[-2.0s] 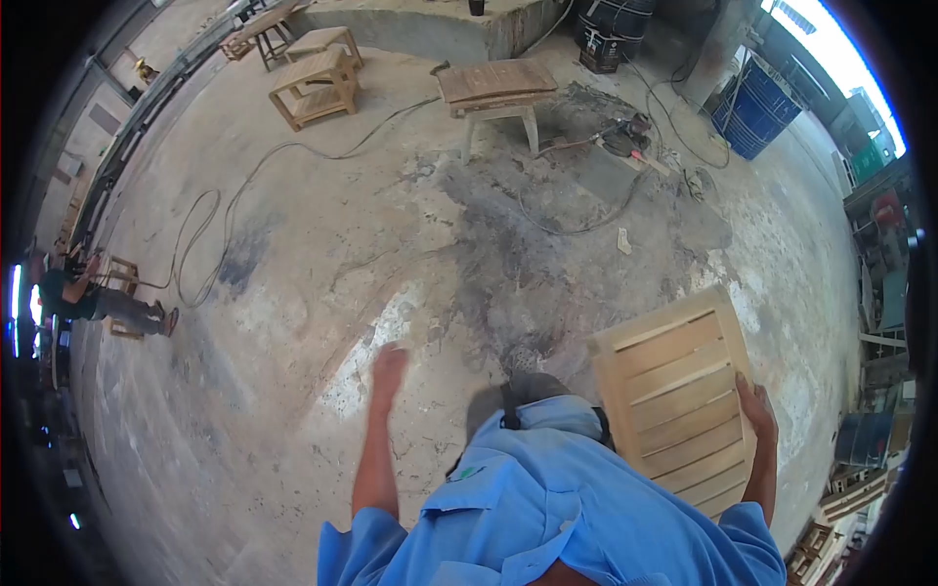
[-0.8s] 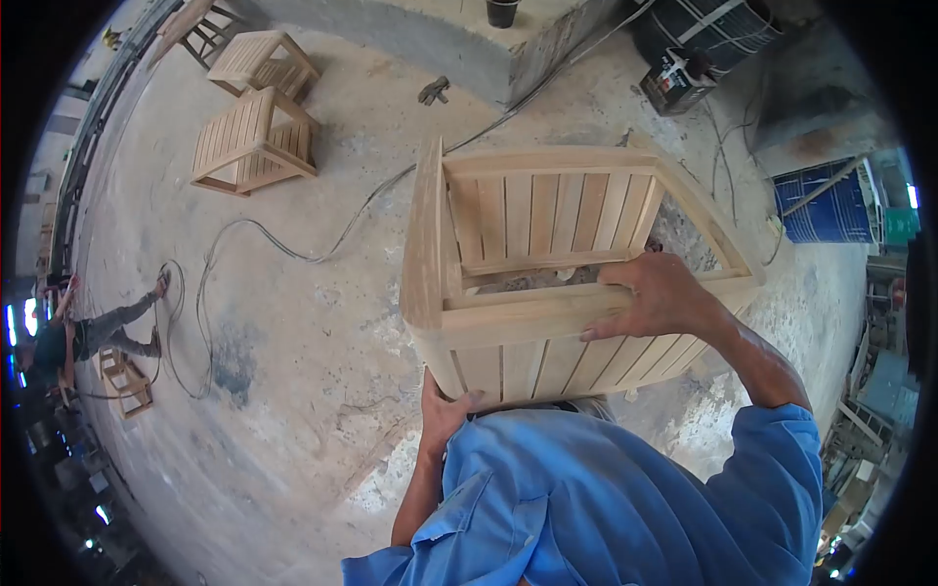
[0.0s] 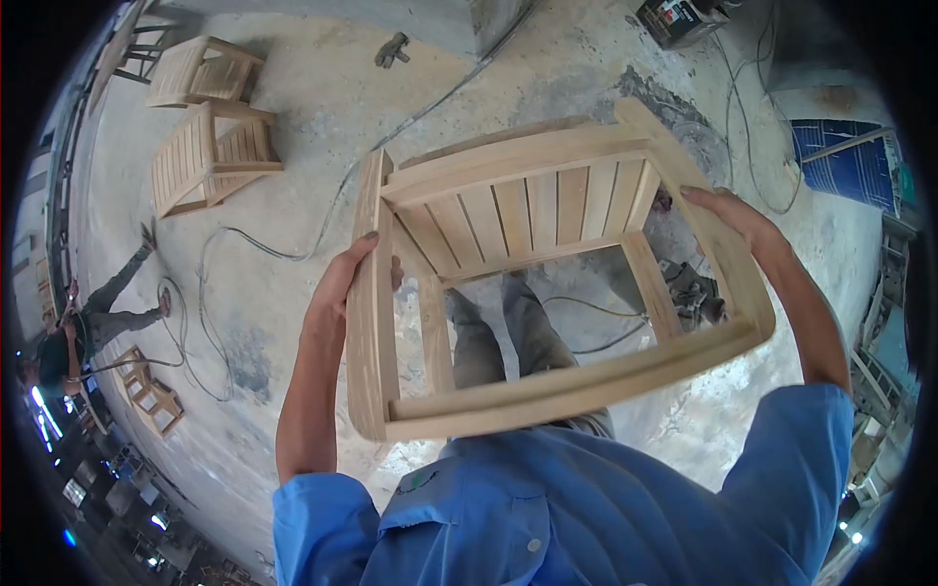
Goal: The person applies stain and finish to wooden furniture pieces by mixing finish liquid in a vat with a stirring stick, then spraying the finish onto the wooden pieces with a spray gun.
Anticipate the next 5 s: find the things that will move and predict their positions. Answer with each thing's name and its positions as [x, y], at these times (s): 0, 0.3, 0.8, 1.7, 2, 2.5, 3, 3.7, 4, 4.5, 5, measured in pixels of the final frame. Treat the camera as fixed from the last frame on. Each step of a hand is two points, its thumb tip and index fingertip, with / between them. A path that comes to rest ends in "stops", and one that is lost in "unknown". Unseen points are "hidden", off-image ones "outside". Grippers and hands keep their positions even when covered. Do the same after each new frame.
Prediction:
slatted wooden stool with lower shelf: [550, 271] [522, 228] [519, 208] [581, 196] [567, 188] [568, 226] [574, 253] [561, 298] [558, 303] [548, 296] [551, 284]
spray gun with cloth-wrapped cup: [703, 300] [703, 300] [703, 300] [694, 307] [697, 307] [723, 385] [660, 459] [647, 450] [648, 470] [585, 456] [667, 382]
left hand: [372, 231]/[386, 243] [350, 261]/[351, 241] [408, 328]/[397, 308] [378, 343]/[352, 330] [376, 335]/[352, 333] [348, 256]/[332, 244] [414, 302]/[419, 271] [469, 442]/[475, 415] [466, 439]/[464, 412] stops
right hand: [684, 188]/[686, 206] [735, 213]/[733, 185] [653, 279]/[661, 259] [676, 302]/[685, 305] [688, 296]/[689, 299] [715, 390]/[711, 384] [621, 504]/[640, 473] [601, 496]/[626, 471] [591, 506]/[623, 485] [534, 508]/[564, 477] [610, 443]/[644, 421]

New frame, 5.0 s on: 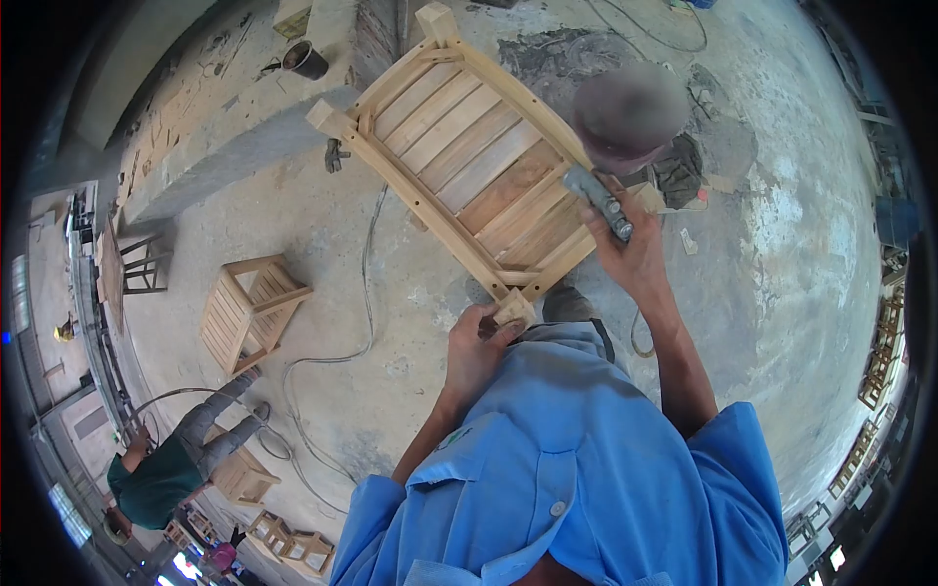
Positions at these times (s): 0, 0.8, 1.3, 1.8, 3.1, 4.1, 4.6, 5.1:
slatted wooden stool with lower shelf: [476, 168] [468, 162] [473, 155] [475, 144] [503, 125] [502, 131] [514, 122] [522, 108]
spray gun with cloth-wrapped cup: [613, 158] [565, 107] [552, 68] [537, 69] [700, 213] [545, 159] [634, 176] [698, 162]
left hand: [516, 328]/[497, 312] [522, 326]/[501, 311] [538, 314]/[519, 300] [601, 271]/[576, 258] [516, 176]/[500, 147] [533, 142]/[504, 149] [534, 149]/[511, 145] [523, 167]/[503, 155]
right hand: [588, 215]/[599, 180] [537, 159]/[547, 127] [527, 123]/[533, 82] [541, 131]/[539, 91] [696, 237]/[695, 219] [555, 185]/[551, 175] [636, 196]/[638, 183] [682, 168]/[689, 159]

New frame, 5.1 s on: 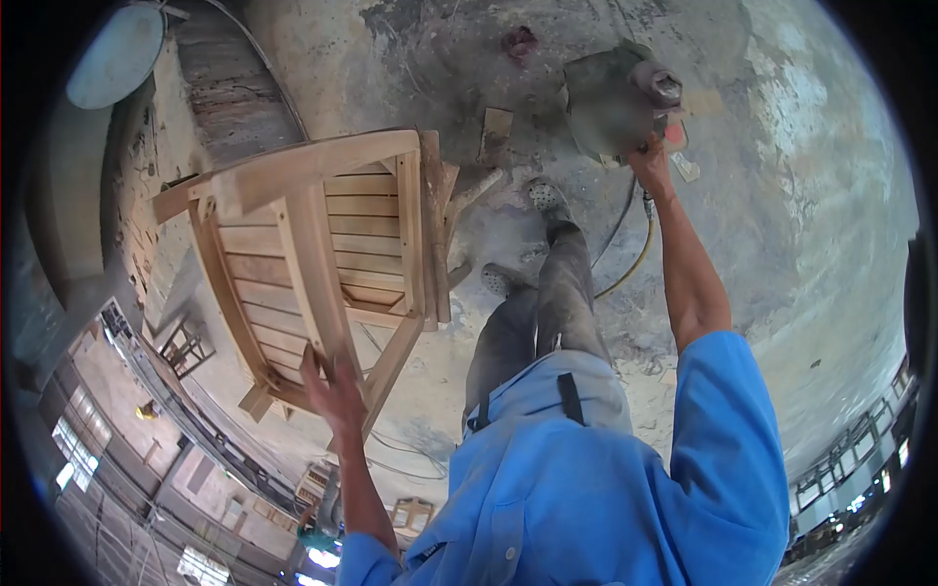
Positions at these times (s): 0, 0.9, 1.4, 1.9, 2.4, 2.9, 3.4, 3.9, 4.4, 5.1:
slatted wooden stool with lower shelf: [315, 264] [334, 256] [323, 395] [421, 474] [464, 430] [444, 423] stops
spray gun with cloth-wrapped cup: [652, 110] [624, 111] [624, 111] [624, 111] [624, 111] [624, 111] [624, 111] [638, 107] [487, 238] [380, 555]
left hand: [338, 360]/[319, 353] [407, 373]/[400, 362] [339, 473]/[339, 459] [466, 515]/[472, 506] [467, 474]/[472, 462] [471, 453]/[474, 455] [479, 410]/[475, 405] [472, 395]/[468, 389] [470, 429]/[456, 420] [430, 579]/[422, 584]
right hand: [622, 139]/[632, 116] [421, 92]/[415, 81] [209, 247]/[221, 230] [360, 458]/[369, 447] [400, 402]/[412, 394] [415, 412]/[416, 391] [582, 215]/[593, 209] [618, 126]/[632, 117] [492, 278]/[493, 257] [425, 537]/[409, 533]

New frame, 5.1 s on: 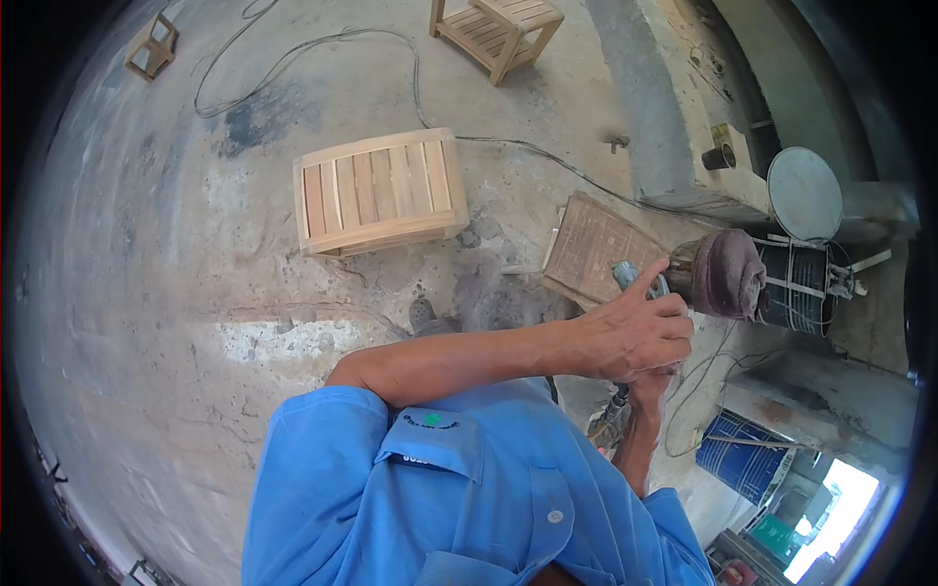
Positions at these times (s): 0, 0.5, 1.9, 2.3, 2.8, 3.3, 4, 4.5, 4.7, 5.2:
spray gun with cloth-wrapped cup: [686, 278] [629, 177] [478, 127] [489, 176] [482, 150] [467, 117] [458, 158] [456, 159] [452, 129] [442, 117]
left hand: [660, 359]/[672, 349] [626, 255]/[643, 245] [314, 388]/[311, 383] [319, 369]/[314, 367] [332, 370]/[326, 370] [350, 373]/[343, 374] [354, 375]/[349, 377] [346, 367]/[340, 369] stops
right hand: [631, 327]/[643, 305] [592, 255]/[600, 226] [461, 153]/[470, 141] [475, 201]/[480, 189] [468, 176]/[475, 163] [453, 141]/[460, 131] [448, 184]/[452, 173] [445, 183]/[451, 174] [439, 149]/[445, 141] [425, 137]/[433, 129]

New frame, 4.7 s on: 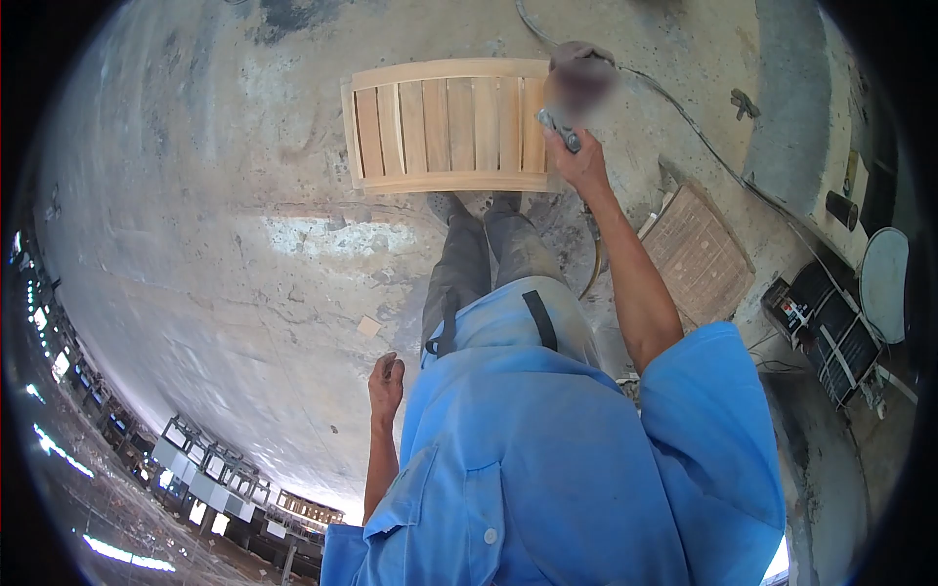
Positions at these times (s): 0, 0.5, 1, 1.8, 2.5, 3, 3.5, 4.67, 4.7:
spray gun with cloth-wrapped cup: [572, 103] [561, 79] [459, 75] [387, 87] [345, 108] [362, 190] [401, 111] [410, 116] [414, 117]
left hand: [399, 362]/[394, 354] [396, 363]/[391, 355] [341, 358]/[340, 351] [303, 350]/[304, 344] [304, 349]/[305, 343] [308, 344]/[309, 337] [309, 344]/[310, 337] [316, 350]/[316, 341] [317, 350]/[318, 342]
right hand: [547, 133]/[556, 112] [530, 109]/[542, 90] [431, 110]/[448, 89] [361, 124]/[381, 99] [334, 149]/[346, 123] [351, 229]/[362, 201] [376, 153]/[395, 125] [383, 158]/[403, 129] [387, 162]/[406, 132]

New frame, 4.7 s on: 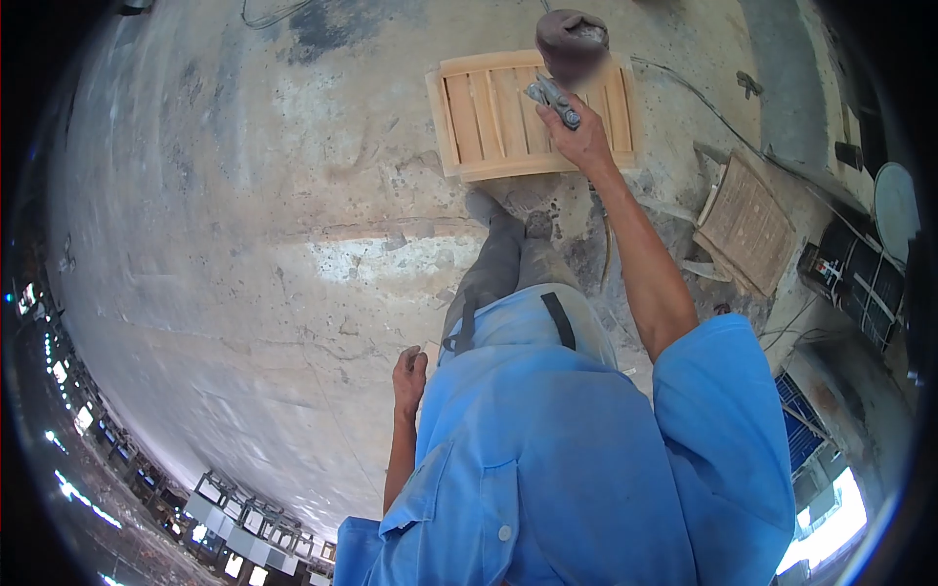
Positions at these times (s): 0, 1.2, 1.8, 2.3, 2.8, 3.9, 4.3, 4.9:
spray gun with cloth-wrapped cup: [564, 72] [710, 237] [714, 269] [710, 223] [696, 159] [691, 419] [707, 419] [712, 392]
left hand: [422, 355]/[418, 348] [445, 353]/[439, 343] [438, 319]/[433, 312] [417, 288]/[416, 285] [378, 280]/[380, 276] [591, 217]/[588, 207] [734, 215]/[725, 204] [818, 303]/[815, 289]
right hand: [541, 111]/[549, 89] [682, 261]/[689, 240] [689, 281]/[683, 273] [681, 238]/[686, 221] [662, 183]/[677, 166] [685, 407]/[689, 410] [703, 408]/[706, 413] [719, 383]/[711, 385]

